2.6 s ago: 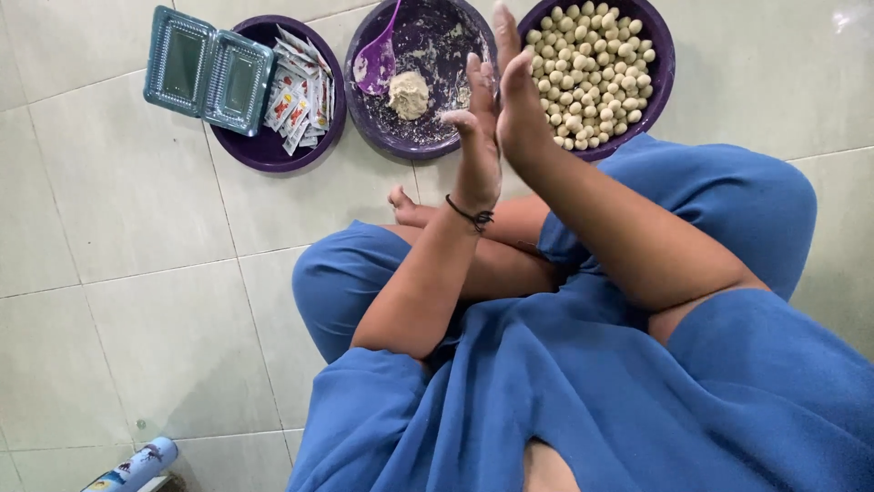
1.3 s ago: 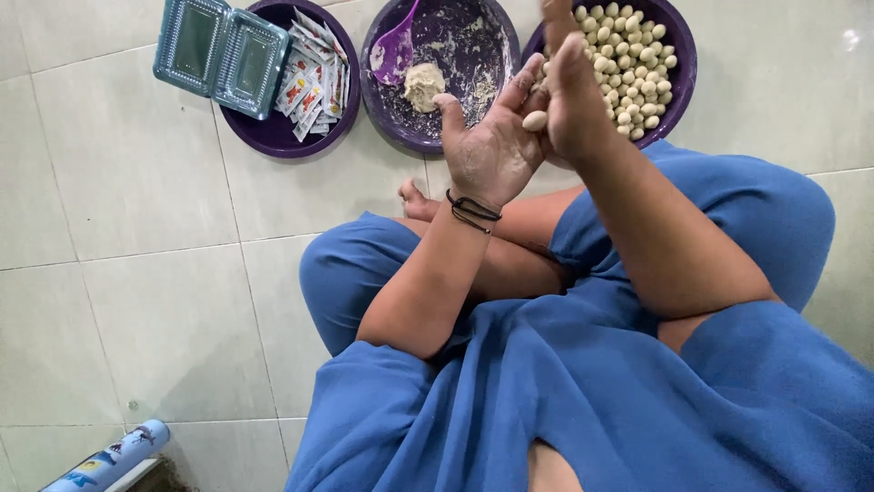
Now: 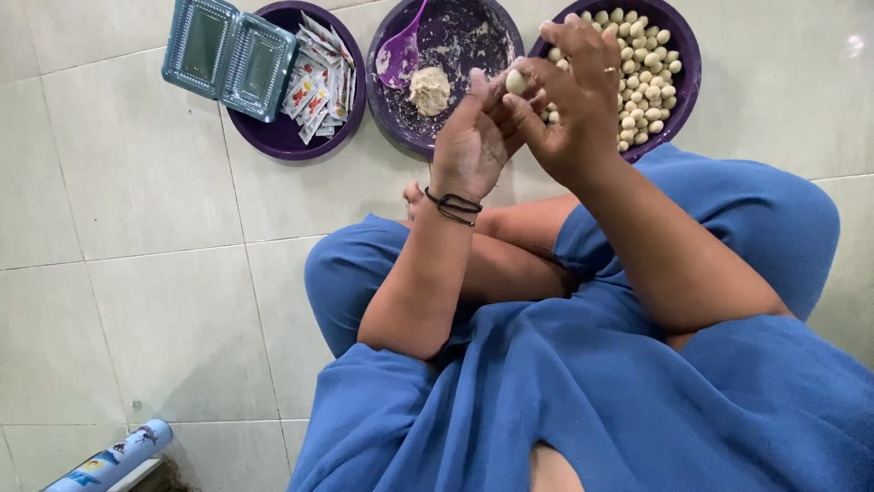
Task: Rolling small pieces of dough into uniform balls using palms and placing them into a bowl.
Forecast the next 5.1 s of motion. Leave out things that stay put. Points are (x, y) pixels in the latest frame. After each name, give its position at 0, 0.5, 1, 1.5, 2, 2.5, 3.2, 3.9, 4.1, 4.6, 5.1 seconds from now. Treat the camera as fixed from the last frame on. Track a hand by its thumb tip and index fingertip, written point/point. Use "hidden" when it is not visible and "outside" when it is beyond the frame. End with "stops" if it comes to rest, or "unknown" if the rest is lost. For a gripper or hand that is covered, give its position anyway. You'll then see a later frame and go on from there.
small smooth dough ball: (516, 82) (510, 90) (507, 85) (574, 83) hidden hidden hidden hidden hidden hidden hidden
left hand: (474, 75)/(522, 72) (494, 88)/(515, 83) (490, 84)/(509, 73) (548, 60)/(568, 68) (612, 94)/(625, 99) (526, 65)/(532, 71) (427, 102)/(413, 91) (430, 99)/(426, 94) (427, 107)/(429, 92) (429, 100)/(431, 93) (433, 100)/(436, 86)
right hand: (512, 95)/(522, 68) (507, 98)/(510, 72) (569, 39)/(530, 36) (588, 40)/(565, 67) (617, 77)/(624, 110) (600, 57)/(613, 78) (458, 97)/(454, 83) (449, 89)/(446, 91) (441, 92)/(437, 84) (455, 71)/(452, 62) (454, 74)/(447, 60)

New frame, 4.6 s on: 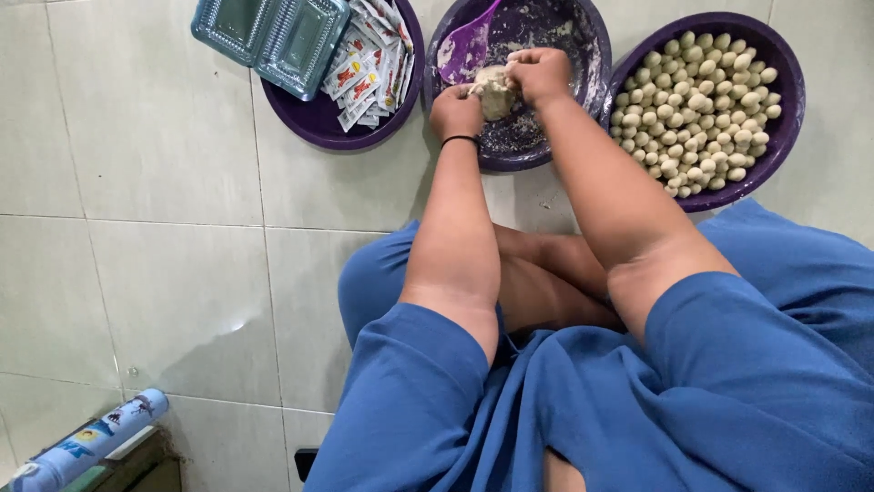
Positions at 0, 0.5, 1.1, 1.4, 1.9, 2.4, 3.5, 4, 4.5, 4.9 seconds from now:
small piece of dough: hidden hidden hidden hidden hidden (532, 54) (598, 152) (603, 160) (601, 161) (593, 147)
large lump of dough: (493, 92) (493, 87) (488, 87) (496, 91) (499, 91) (497, 89) (496, 110) stops
left hand: (473, 99)/(476, 90) (477, 100)/(481, 83) (475, 103)/(477, 96) (468, 110)/(479, 104) (469, 108)/(475, 99) (480, 84)/(481, 80) (593, 155)/(590, 129) (595, 159)/(589, 143) (595, 149)/(605, 143) (590, 140)/(602, 148)
right hand: (507, 72)/(505, 61) (506, 77)/(502, 60) (501, 90)/(498, 83) (509, 77)/(506, 68) (506, 92)/(504, 64) (536, 50)/(530, 43) (630, 166)/(631, 136) (611, 169)/(616, 157) (611, 173)/(624, 139) (594, 177)/(622, 132)

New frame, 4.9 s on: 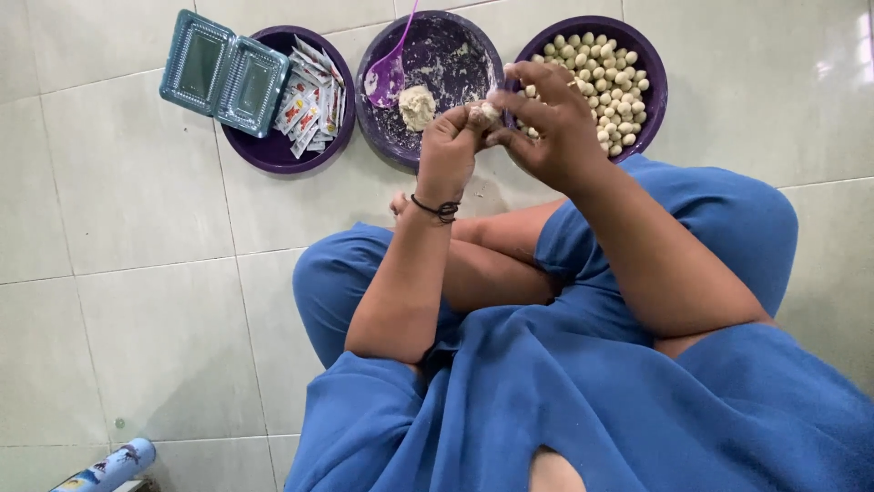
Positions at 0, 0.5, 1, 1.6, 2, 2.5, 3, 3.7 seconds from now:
small piece of dough: (483, 115) (484, 120) (468, 136) hidden hidden hidden hidden hidden
left hand: (485, 113)/(495, 118) (490, 114)/(498, 92) (401, 98)/(473, 59) (418, 126)/(463, 71) (431, 124)/(471, 76) (450, 129)/(498, 74) (443, 127)/(471, 70) (467, 131)/(429, 77)
right hand: (487, 136)/(494, 93) (491, 134)/(490, 95) (483, 159)/(474, 109) (486, 124)/(475, 50) (503, 106)/(495, 40) (502, 99)/(503, 45) (517, 100)/(512, 48) (497, 140)/(474, 92)

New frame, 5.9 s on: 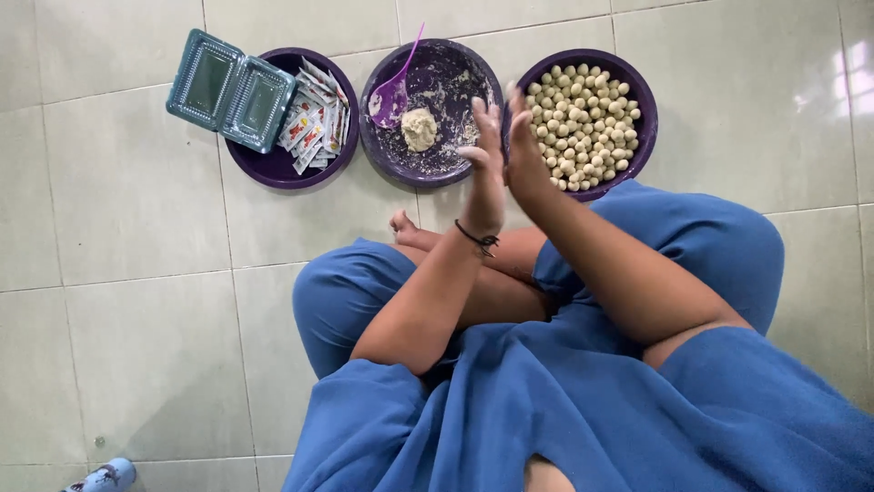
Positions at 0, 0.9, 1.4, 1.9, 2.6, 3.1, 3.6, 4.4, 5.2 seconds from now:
left hand: (473, 139)/(490, 103) (465, 155)/(488, 107) (473, 154)/(489, 107) (505, 144)/(495, 110) (457, 143)/(466, 99) (443, 152)/(468, 87) (434, 152)/(464, 87) (465, 161)/(490, 102) (438, 140)/(445, 94)
right hand: (518, 120)/(511, 87) (545, 106)/(521, 68) (548, 103)/(524, 63) (547, 102)/(523, 68) (515, 138)/(499, 109) (511, 140)/(502, 102) (510, 144)/(497, 109) (550, 107)/(527, 66) (504, 137)/(480, 105)

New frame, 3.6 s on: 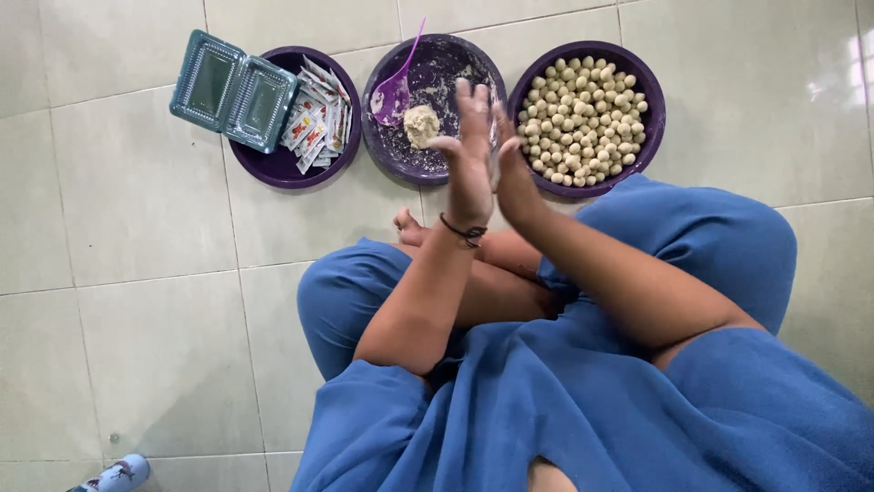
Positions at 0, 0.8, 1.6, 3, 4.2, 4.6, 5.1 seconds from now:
left hand: (435, 150)/(465, 82) (466, 158)/(492, 97) (439, 137)/(446, 89) (466, 146)/(485, 94) (465, 144)/(473, 96) (455, 144)/(455, 89) (438, 154)/(462, 95)
right hand: (513, 140)/(500, 103) (553, 102)/(530, 60) (506, 133)/(482, 100) (502, 130)/(491, 105) (520, 133)/(494, 95) (538, 111)/(526, 85) (499, 130)/(490, 113)

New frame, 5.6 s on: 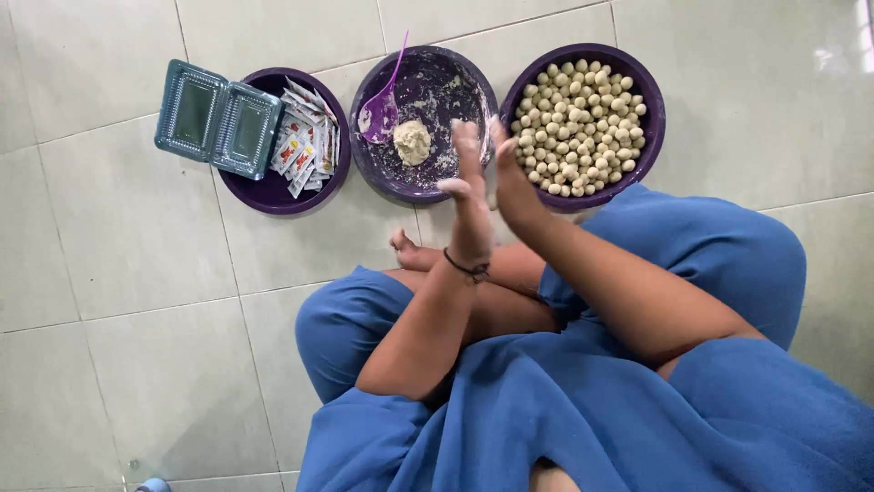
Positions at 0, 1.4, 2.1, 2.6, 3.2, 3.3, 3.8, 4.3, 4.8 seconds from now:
left hand: (441, 188)/(458, 126) (457, 187)/(471, 129) (405, 178)/(433, 111) (423, 186)/(444, 113) (429, 183)/(453, 116) (448, 188)/(474, 121) (448, 185)/(472, 122) (447, 185)/(472, 122) (446, 193)/(472, 125)
right hand: (511, 144)/(488, 115) (525, 126)/(503, 90) (495, 173)/(480, 123) (507, 167)/(478, 133) (514, 162)/(492, 109) (531, 143)/(509, 86) (527, 141)/(500, 87) (490, 181)/(477, 134) (524, 138)/(503, 90)

